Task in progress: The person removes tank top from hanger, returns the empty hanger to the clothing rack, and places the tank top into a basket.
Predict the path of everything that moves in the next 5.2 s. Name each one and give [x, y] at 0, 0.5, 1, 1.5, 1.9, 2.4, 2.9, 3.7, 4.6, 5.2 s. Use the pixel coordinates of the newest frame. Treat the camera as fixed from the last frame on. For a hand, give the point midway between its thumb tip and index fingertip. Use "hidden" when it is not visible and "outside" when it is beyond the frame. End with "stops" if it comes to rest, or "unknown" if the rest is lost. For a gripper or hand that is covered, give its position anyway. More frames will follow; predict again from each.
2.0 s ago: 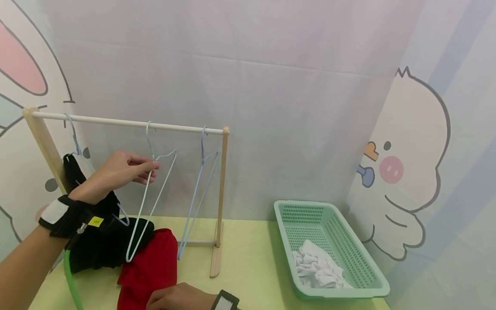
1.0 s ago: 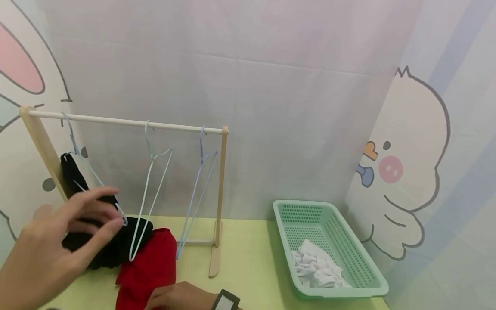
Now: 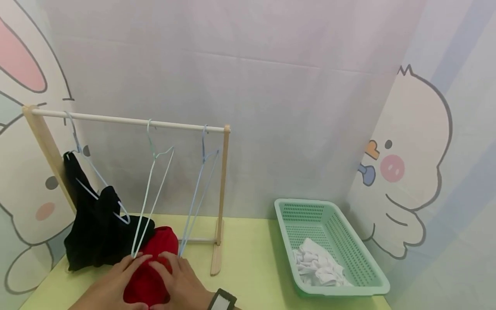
red tank top: [153, 269] [158, 266] [160, 266] [164, 271] [165, 274] [169, 278] [179, 282] [207, 271] [245, 249] [278, 233]
left hand: [154, 281] [161, 276] [165, 282] [170, 287] [174, 292] [177, 296] [189, 280] [212, 255] [248, 233] [278, 217]
right hand: [154, 286] [159, 278] [161, 280] [166, 285] [171, 290] [176, 288] [186, 278] [213, 257] [256, 233] [289, 218]

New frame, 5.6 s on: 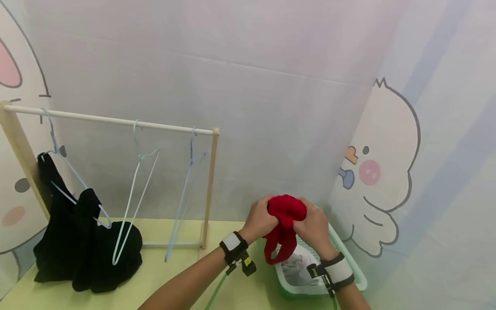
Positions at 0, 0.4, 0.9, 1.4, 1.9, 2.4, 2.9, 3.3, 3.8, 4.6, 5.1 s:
red tank top: [284, 221] [294, 222] [299, 229] [298, 235] [295, 240] [295, 245] stops
left hand: [284, 206] [291, 205] [299, 214] [292, 220] [289, 224] [292, 238] [292, 244] [290, 245] [290, 245] [249, 255] [191, 264]
right hand: [296, 208] [302, 206] [308, 213] [309, 220] [305, 226] [302, 234] [300, 245] [297, 244] [297, 239] [279, 230] [259, 232]

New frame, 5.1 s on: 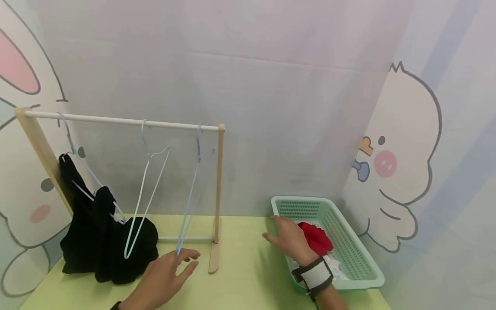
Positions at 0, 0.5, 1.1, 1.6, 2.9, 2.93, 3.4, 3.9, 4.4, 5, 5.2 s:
black tank top: [101, 234] [101, 234] [101, 234] [101, 234] [101, 234] [101, 234] [97, 238] [93, 239] [90, 237] [87, 239] [83, 242]
light blue wire hanger: [90, 179] [90, 179] [90, 179] [90, 179] [95, 180] [96, 179] [83, 184] [74, 184] [70, 182] [64, 187] [58, 193]
left hand: [203, 258] [149, 265] [96, 242] [84, 211] [101, 167] [101, 167] [94, 172] [86, 172] [79, 166] [76, 168] [72, 172]
right hand: [269, 227] [243, 235] [202, 249] [167, 255] [123, 242] [122, 242] [113, 243] [102, 249] [96, 254] [89, 254] [85, 257]

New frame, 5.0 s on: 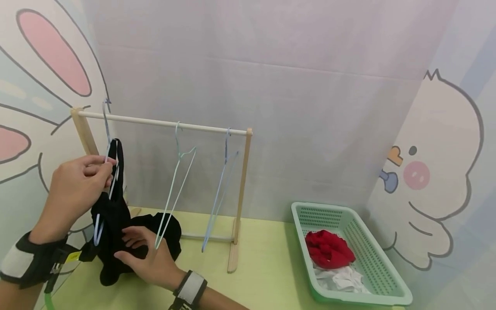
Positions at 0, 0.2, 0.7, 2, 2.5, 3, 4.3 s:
black tank top: [122, 228] [119, 230] [117, 237] [132, 262] [125, 269] [124, 274] [131, 271]
light blue wire hanger: [106, 179] [101, 184] [84, 199] [92, 241] [91, 247] [96, 251] hidden
left hand: [118, 163] [115, 167] [98, 177] [85, 246] [84, 253] [90, 257] unknown
right hand: [123, 242] [120, 244] [116, 257] [119, 298] [136, 239] [125, 222] [140, 218]

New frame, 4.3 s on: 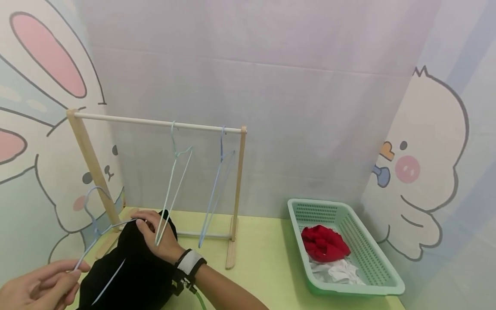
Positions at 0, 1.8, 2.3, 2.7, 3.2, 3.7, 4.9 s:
light blue wire hanger: hidden [99, 259] [103, 255] [107, 251] [109, 240] [112, 231] [118, 216]
right hand: [138, 217] [156, 227] [159, 234] [160, 237] [159, 242] [156, 250] [143, 271]

